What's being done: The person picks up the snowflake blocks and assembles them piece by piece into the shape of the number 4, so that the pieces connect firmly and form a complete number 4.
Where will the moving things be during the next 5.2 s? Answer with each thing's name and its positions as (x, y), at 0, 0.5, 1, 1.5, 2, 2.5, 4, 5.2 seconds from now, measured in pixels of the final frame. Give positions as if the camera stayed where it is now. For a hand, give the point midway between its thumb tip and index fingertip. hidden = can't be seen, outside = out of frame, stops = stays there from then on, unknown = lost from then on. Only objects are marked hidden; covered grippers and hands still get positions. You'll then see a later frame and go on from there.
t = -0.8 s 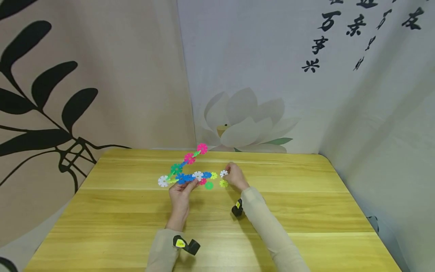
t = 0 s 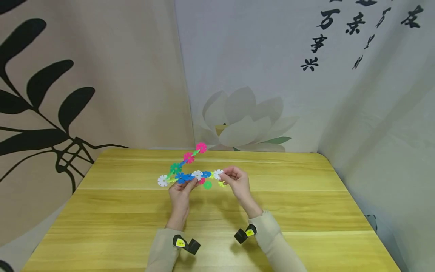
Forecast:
yellow snowflake block: (222, 183) (222, 183) (222, 183) (222, 183) (222, 183) (222, 183) (223, 186) (210, 181)
right hand: (217, 174) (216, 174) (217, 175) (218, 172) (218, 170) (218, 167) (219, 188) (208, 184)

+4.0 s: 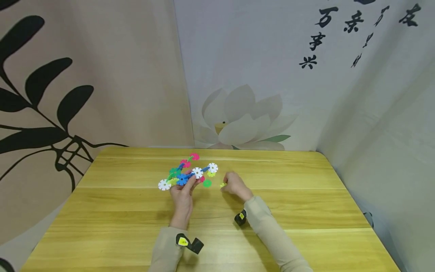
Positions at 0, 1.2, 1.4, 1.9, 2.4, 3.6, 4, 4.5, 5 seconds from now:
multicolored snowflake block assembly: (183, 179) (188, 178) (188, 179) (189, 179) (190, 182) (190, 182) (191, 182) (185, 177) (183, 180)
white snowflake block: (213, 168) (217, 173) (214, 171) (214, 171) (215, 173) (216, 174) (216, 178) (216, 182) (216, 187)
yellow snowflake block: (223, 184) (210, 179) (208, 177) (207, 178) (207, 180) (207, 181) (208, 181) (204, 177) (202, 179)
right hand: (219, 187) (208, 182) (206, 183) (205, 183) (204, 185) (206, 186) (205, 184) (207, 175) (217, 173)

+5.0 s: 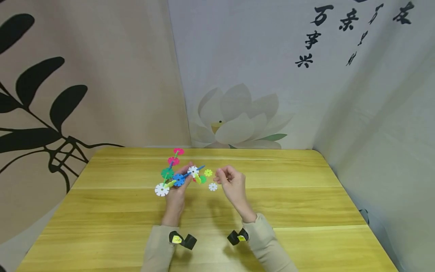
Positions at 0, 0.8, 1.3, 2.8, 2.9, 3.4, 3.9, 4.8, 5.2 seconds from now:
white snowflake block: (213, 187) (213, 187) (213, 187) (212, 185) (212, 185) (211, 188) (202, 189) (199, 189) (199, 192)
right hand: (213, 173) (211, 173) (211, 174) (208, 186) (209, 186) (208, 185) (201, 188) (198, 189) (196, 190)

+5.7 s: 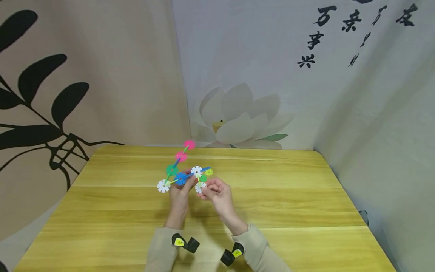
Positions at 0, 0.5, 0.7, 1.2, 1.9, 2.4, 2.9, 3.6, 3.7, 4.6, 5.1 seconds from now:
multicolored snowflake block assembly: (181, 178) (180, 178) (177, 177) (176, 176) (175, 176) (176, 175) (177, 176) (175, 171) (176, 171) (177, 173) (180, 169)
white snowflake block: (200, 187) (200, 186) (196, 185) (194, 184) (194, 185) (194, 187) (195, 188) (192, 183) (193, 184) stops
right hand: (199, 188) (200, 186) (204, 183) (204, 173) (207, 175) (208, 167) (213, 172) (211, 170) (211, 170) (209, 175) (213, 170)

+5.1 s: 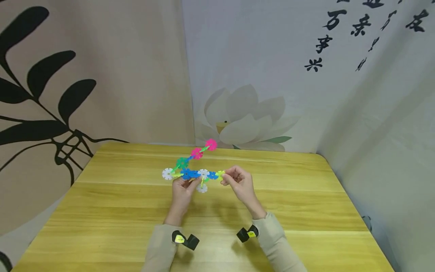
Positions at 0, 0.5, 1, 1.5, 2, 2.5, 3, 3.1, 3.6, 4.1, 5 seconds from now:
yellow snowflake block: (220, 175) (215, 170) (213, 168) (213, 168) (214, 169) hidden hidden hidden hidden hidden (213, 173)
green snowflake block: (206, 180) (206, 180) (206, 179) (216, 176) (223, 164) (207, 165) (204, 167) (202, 166) stops
right hand: (220, 174) (205, 177) (202, 178) (213, 173) (222, 163) (205, 162) (200, 163) (199, 163) (196, 166) (197, 168) (204, 162)

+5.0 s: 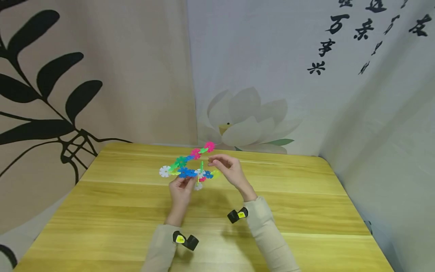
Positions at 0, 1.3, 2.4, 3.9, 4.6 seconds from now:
yellow snowflake block: (215, 173) (208, 173) (214, 174) (218, 183) (219, 175)
green snowflake block: (202, 165) (194, 164) (200, 166) (207, 174) (206, 168)
pink snowflake block: (203, 179) (203, 179) (216, 160) (208, 166) (207, 160)
right hand: (207, 162) (198, 178) (214, 159) (204, 162) (215, 167)

